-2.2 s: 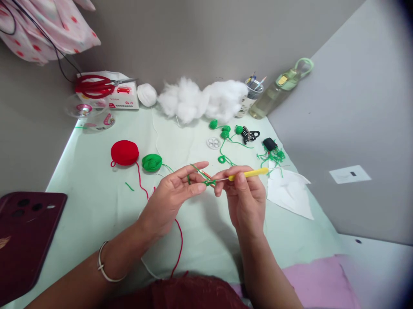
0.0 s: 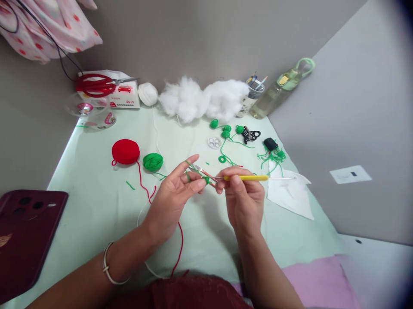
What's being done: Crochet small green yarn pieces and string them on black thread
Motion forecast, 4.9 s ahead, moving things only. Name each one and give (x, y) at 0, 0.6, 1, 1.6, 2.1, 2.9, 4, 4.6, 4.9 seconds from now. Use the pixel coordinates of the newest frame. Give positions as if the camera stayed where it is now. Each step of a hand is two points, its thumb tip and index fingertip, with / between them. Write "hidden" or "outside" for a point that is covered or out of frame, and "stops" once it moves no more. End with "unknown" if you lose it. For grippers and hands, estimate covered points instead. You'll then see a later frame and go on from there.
yellow-handled crochet hook: (249, 178) (250, 175) (242, 206) (248, 189) (251, 172) (250, 187) (260, 184) (250, 175) (255, 175)
left hand: (206, 178)/(198, 155) (206, 179)/(201, 154) (210, 182)/(214, 167) (212, 184)/(211, 164) (209, 184)/(212, 165) (211, 183)/(213, 167) (202, 174)/(210, 166) (208, 183)/(211, 163) (205, 182)/(211, 164)
right hand: (232, 175)/(223, 174) (236, 172)/(228, 174) (222, 185)/(213, 181) (221, 180)/(216, 176) (240, 173)/(227, 176) (225, 179)/(216, 178) (237, 177)/(227, 174) (236, 173)/(227, 172) (240, 175)/(227, 176)

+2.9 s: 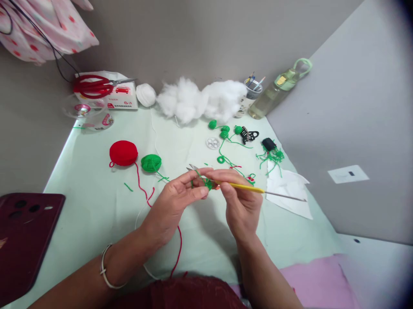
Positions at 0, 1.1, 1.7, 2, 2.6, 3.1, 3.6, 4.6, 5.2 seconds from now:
yellow-handled crochet hook: (248, 188) (259, 185) (249, 176) (253, 176) (259, 191) (259, 190) (226, 216) (247, 180) (231, 212)
small green crochet piece: (209, 184) (202, 178) (210, 183) (207, 185) (206, 184) (202, 178) (202, 179) (205, 183) (206, 181)
left hand: (209, 184)/(212, 168) (201, 175)/(209, 167) (207, 184)/(209, 165) (204, 183)/(209, 165) (205, 183)/(206, 165) (199, 177)/(205, 164) (203, 178)/(208, 166) (203, 179)/(204, 161) (210, 186)/(200, 157)
right hand: (224, 181)/(215, 179) (236, 178)/(226, 175) (235, 174)/(225, 173) (238, 176)/(226, 177) (232, 186)/(219, 184) (232, 184)/(220, 178) (212, 192)/(202, 186) (233, 177)/(222, 178) (213, 189)/(206, 182)

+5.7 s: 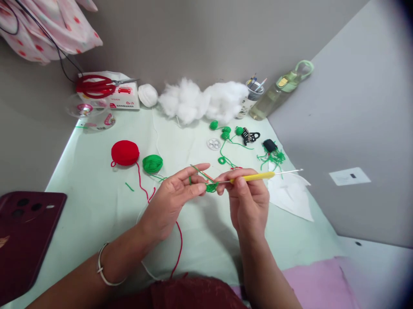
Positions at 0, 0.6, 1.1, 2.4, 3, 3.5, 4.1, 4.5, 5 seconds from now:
yellow-handled crochet hook: (254, 177) (221, 227) (251, 192) (248, 184) (264, 184) (261, 184) (257, 178) (257, 180) (255, 183)
right hand: (238, 176)/(229, 178) (211, 196)/(199, 191) (220, 185)/(211, 182) (224, 180)/(217, 177) (242, 178)/(232, 176) (237, 182)/(226, 182) (240, 178)/(229, 181) (237, 180)/(227, 181) (232, 183)/(222, 183)

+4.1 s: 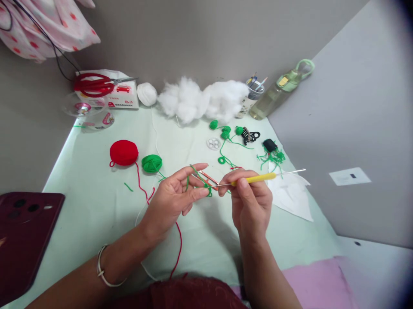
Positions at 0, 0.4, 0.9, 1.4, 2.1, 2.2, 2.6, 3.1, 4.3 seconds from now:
yellow-handled crochet hook: (257, 179) (257, 181) (255, 184) (222, 230) (252, 192) (255, 189) (244, 191) (244, 194) (261, 190)
small green crochet piece: (208, 190) (208, 189) (208, 190) (206, 185) (203, 183) (203, 184) (204, 183) (208, 188) (208, 185)
left hand: (212, 186)/(208, 166) (209, 188)/(204, 161) (211, 188)/(204, 160) (209, 185)/(199, 158) (206, 181)/(198, 156) (207, 181)/(200, 158) (208, 185)/(199, 156) (209, 185)/(204, 161) (205, 182)/(207, 166)
right hand: (240, 179)/(229, 182) (237, 180)/(226, 182) (232, 184)/(222, 184) (211, 197)/(198, 194) (228, 185)/(221, 182) (232, 185)/(223, 182) (218, 186)/(210, 182) (218, 186)/(210, 180) (234, 185)/(222, 183)

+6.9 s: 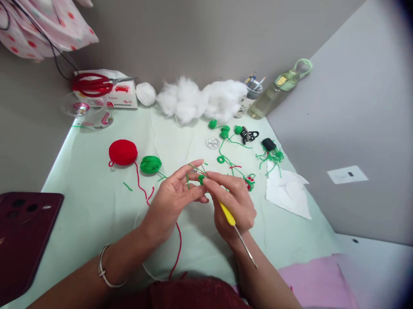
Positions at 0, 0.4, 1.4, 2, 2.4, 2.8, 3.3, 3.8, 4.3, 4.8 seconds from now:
yellow-handled crochet hook: (228, 215) (235, 214) (242, 171) (215, 221) (247, 186) (226, 215) (245, 187) (239, 189) (244, 189) (241, 172)
small green crochet piece: (202, 179) (201, 181) (207, 185) (202, 182) (209, 185) (203, 182) (206, 185) (205, 186) (205, 181) (205, 183)
small green yarn ball: (150, 165) (151, 168) (152, 169) (152, 169) (153, 173) (154, 175) (154, 175) (154, 179) (144, 171) (144, 174)
left hand: (210, 185)/(205, 161) (203, 177)/(205, 163) (204, 178)/(209, 167) (206, 181)/(204, 161) (205, 181)/(210, 166) (206, 181)/(208, 166) (208, 183)/(207, 166) (208, 182)/(204, 162) (204, 179)/(206, 164) (201, 176)/(207, 167)
right hand: (209, 191)/(202, 183) (210, 190)/(205, 185) (232, 170)/(225, 172) (206, 194)/(198, 187) (227, 181)/(218, 179) (208, 192)/(201, 184) (216, 184)/(208, 179) (217, 183)/(209, 178) (220, 182)/(214, 178) (232, 171)/(223, 175)

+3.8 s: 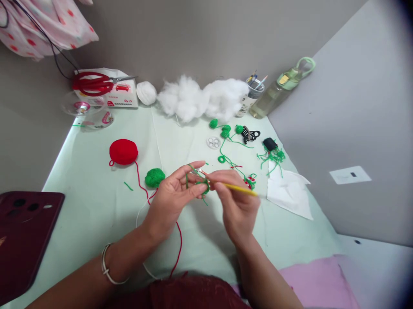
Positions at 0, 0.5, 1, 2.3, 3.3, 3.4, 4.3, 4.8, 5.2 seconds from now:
yellow-handled crochet hook: (241, 190) (246, 190) (243, 172) (260, 192) (223, 220) (242, 203) (220, 171) (194, 168) (195, 178)
small green crochet piece: (206, 186) (206, 181) (206, 183) (200, 179) (201, 184) (205, 186) (197, 184) (172, 191) (170, 193)
small green yarn ball: (155, 179) (144, 171) (144, 174) (149, 180) stops
left hand: (208, 182)/(204, 162) (205, 179)/(206, 163) (201, 176)/(208, 167) (200, 175)/(202, 162) (209, 184)/(208, 165) (206, 181)/(213, 172) (198, 172)/(193, 176) (182, 183)/(175, 182) (179, 188)/(174, 186)
right hand: (218, 183)/(210, 177) (221, 182)/(215, 178) (234, 171)/(224, 174) (231, 185)/(221, 180) (211, 191)/(203, 188) (221, 187)/(212, 183) (195, 193)/(195, 200) (195, 204)/(196, 217) (179, 207)/(178, 216)

